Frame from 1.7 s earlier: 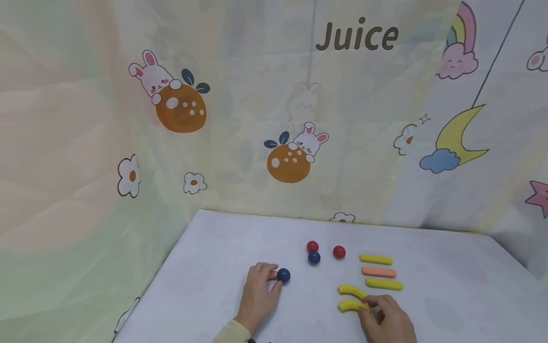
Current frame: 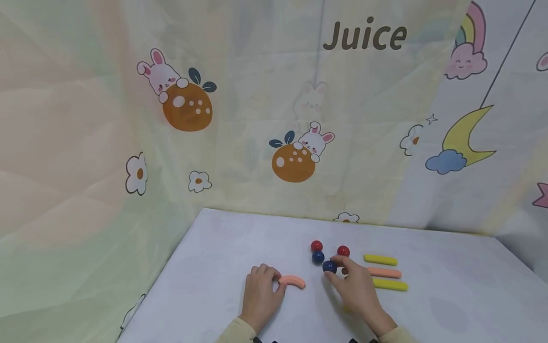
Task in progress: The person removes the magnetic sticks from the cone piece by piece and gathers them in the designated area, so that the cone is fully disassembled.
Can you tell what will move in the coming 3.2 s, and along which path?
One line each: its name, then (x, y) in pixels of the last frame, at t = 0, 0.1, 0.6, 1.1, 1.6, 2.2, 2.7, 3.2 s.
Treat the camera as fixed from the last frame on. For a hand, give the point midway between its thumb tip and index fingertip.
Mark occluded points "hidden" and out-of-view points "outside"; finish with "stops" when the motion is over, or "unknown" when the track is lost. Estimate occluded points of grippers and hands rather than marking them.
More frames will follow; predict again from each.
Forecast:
curved pink magnetic stick: (293, 280) (292, 279) (293, 281) (292, 281) (294, 279) (298, 280) (335, 315) (360, 324)
right hand: (331, 270) (336, 264) (335, 260) (336, 261) (312, 285) (308, 286) (345, 317) (373, 332)

